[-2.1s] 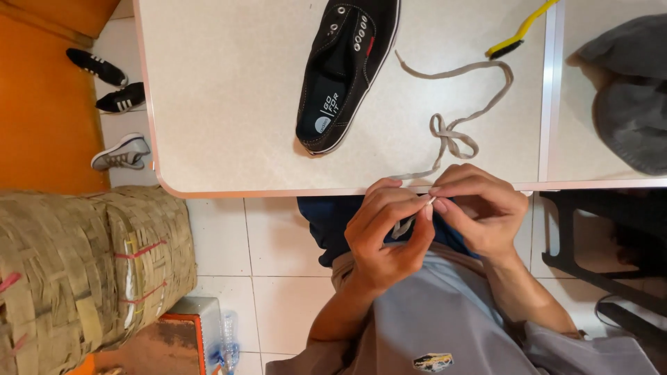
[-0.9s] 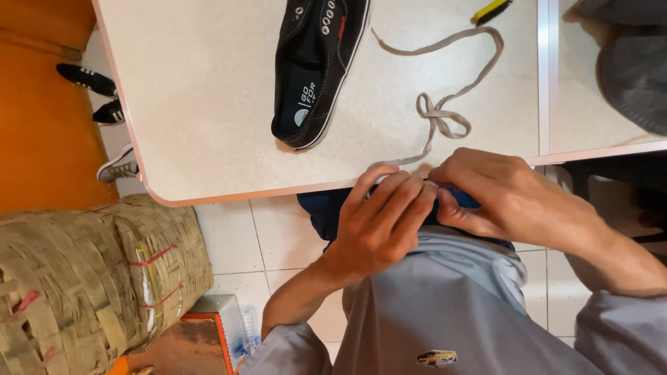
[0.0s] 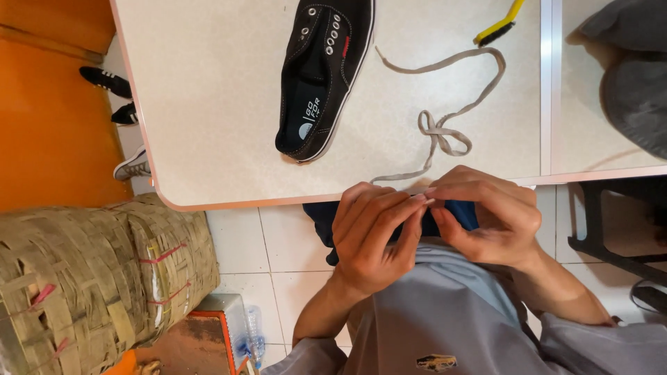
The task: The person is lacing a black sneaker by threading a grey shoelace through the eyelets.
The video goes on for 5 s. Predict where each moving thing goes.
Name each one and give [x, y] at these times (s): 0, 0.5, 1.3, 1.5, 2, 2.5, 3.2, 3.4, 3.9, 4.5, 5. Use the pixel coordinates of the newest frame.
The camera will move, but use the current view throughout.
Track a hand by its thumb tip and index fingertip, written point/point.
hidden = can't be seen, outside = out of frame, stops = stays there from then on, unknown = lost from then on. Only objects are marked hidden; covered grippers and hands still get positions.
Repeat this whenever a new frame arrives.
grey shoelace: [435, 131] [435, 130] [434, 129] [438, 130] [436, 130] [435, 130] [436, 130] [436, 130] [442, 129] [410, 128] [411, 125]
left hand: [421, 203]/[428, 197] [428, 198]/[425, 189] [432, 207]/[435, 201] [425, 203]/[430, 198] [425, 201]/[427, 200] [425, 200]/[431, 194] [431, 209]/[431, 211] [427, 238]/[422, 248] [366, 203]/[373, 212] [418, 203]/[427, 203] [433, 218]/[431, 222]
right hand: [433, 204]/[431, 196] [436, 195]/[436, 198] [434, 193]/[431, 199] [418, 197]/[417, 202] [432, 197]/[432, 196] [433, 201]/[435, 199] [427, 212]/[433, 211] [434, 252]/[437, 236] [489, 174]/[503, 149] [429, 209]/[429, 195] [436, 208]/[451, 227]

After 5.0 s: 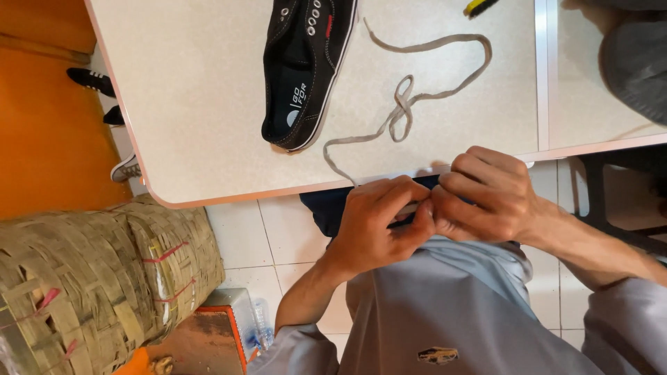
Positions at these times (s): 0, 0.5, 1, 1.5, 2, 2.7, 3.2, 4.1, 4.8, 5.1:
left hand: [430, 201]/[428, 205] [410, 191]/[416, 204] [415, 195]/[417, 206] [407, 191]/[407, 204] [412, 191]/[415, 198] [390, 203]/[404, 214] [396, 201]/[406, 205] [403, 191]/[416, 189] [396, 200]/[404, 199] [405, 197]/[405, 196]
right hand: [433, 190]/[450, 209] [417, 189]/[420, 180] [423, 188]/[438, 203] [420, 198]/[415, 178] [422, 179]/[445, 195] [434, 197]/[451, 216] [404, 193]/[406, 193] [404, 182]/[418, 199] [418, 209]/[429, 199] [410, 203]/[413, 190]

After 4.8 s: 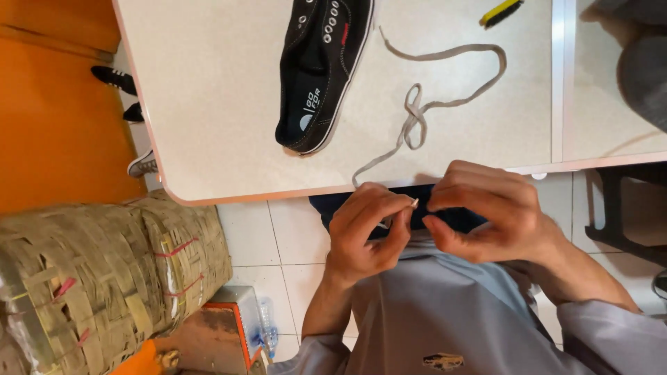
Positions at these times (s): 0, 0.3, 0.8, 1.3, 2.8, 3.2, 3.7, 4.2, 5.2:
left hand: [403, 207]/[412, 206] [413, 204]/[412, 203] [396, 206]/[408, 203] [420, 208]/[424, 200] [413, 205]/[422, 198] [403, 211]/[409, 216] [397, 218]/[417, 230] [409, 208]/[420, 205] [427, 198]/[430, 194]
right hand: [425, 216]/[436, 207] [417, 210]/[421, 197] [439, 188]/[452, 206] [428, 202]/[427, 199] [421, 224]/[416, 193] [433, 212]/[445, 216] [451, 221]/[492, 236] [448, 216]/[444, 195] [446, 191]/[445, 196]

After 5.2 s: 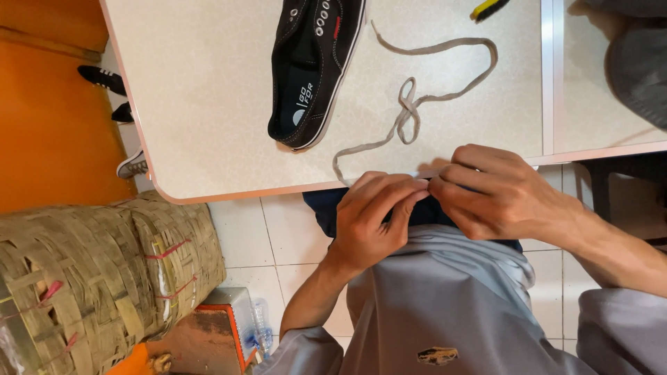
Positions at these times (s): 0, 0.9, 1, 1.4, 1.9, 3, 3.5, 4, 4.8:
grey shoelace: [409, 107] [408, 108] [406, 108] [406, 110] [402, 108] [407, 107] [408, 104] [385, 113] [399, 111]
yellow brush with black bristles: [492, 4] [492, 4] [492, 4] [492, 4] [492, 4] outside outside outside hidden
left hand: [421, 191]/[424, 187] [422, 197]/[423, 199] [419, 203]/[420, 207] [405, 205]/[404, 207] [409, 212]/[416, 213] [346, 174]/[349, 163] [334, 157]/[336, 154] [346, 154]/[353, 148] [377, 138]/[380, 131]
right hand: [440, 183]/[439, 189] [443, 193]/[436, 195] [438, 196]/[434, 198] [428, 196]/[435, 189] [420, 207]/[418, 201] outside unknown

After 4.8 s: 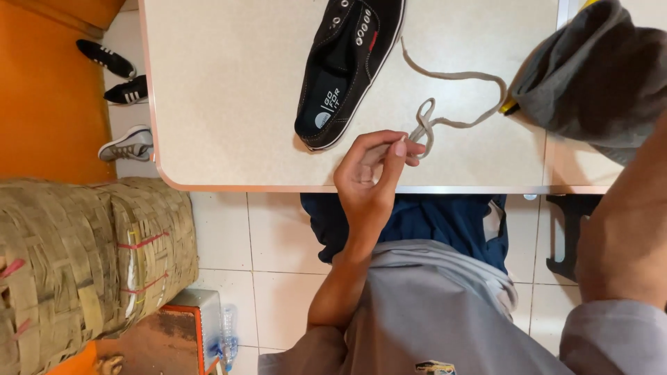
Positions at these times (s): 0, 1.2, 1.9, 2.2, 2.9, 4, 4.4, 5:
thin hooked metal wire: hidden [510, 152] [527, 172] [514, 173] [494, 188] [520, 168] [491, 164] [482, 179]
left hand: [402, 147]/[404, 142] [410, 188]/[418, 186] [412, 196]/[407, 199] [396, 199]/[396, 203] [404, 208]/[405, 207] [409, 191]/[404, 207] [410, 188]/[410, 199] [414, 191]/[419, 190]

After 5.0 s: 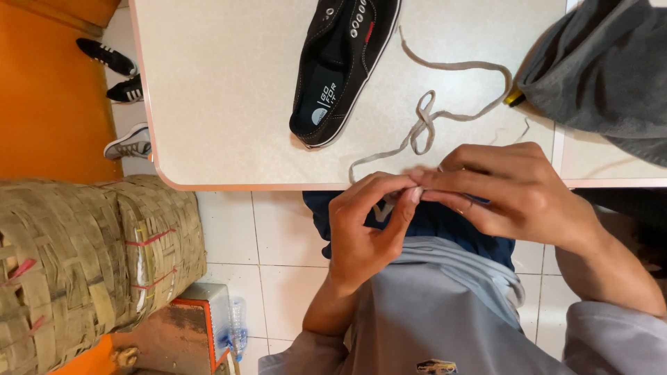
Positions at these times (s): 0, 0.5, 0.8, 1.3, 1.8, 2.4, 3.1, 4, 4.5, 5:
thin hooked metal wire: [488, 177] [522, 179] [473, 178] [473, 173] [498, 161] [467, 185] [461, 174] [462, 190] [479, 191] [480, 184]
left hand: [415, 191]/[421, 189] [379, 193]/[380, 198] [402, 203]/[400, 205] [412, 203]/[408, 200] [397, 215]/[394, 207] [409, 203]/[406, 196] [404, 199]/[409, 194] [424, 197]/[424, 188] [423, 201]/[413, 198] [424, 197]/[423, 189]
right hand: [432, 199]/[420, 173] [471, 164]/[479, 167] [417, 209]/[414, 196] [420, 197]/[436, 208] [433, 205]/[443, 199] [414, 202]/[420, 197] [421, 185]/[430, 193] [423, 186]/[427, 196] [435, 192]/[433, 190] [438, 187]/[437, 186]

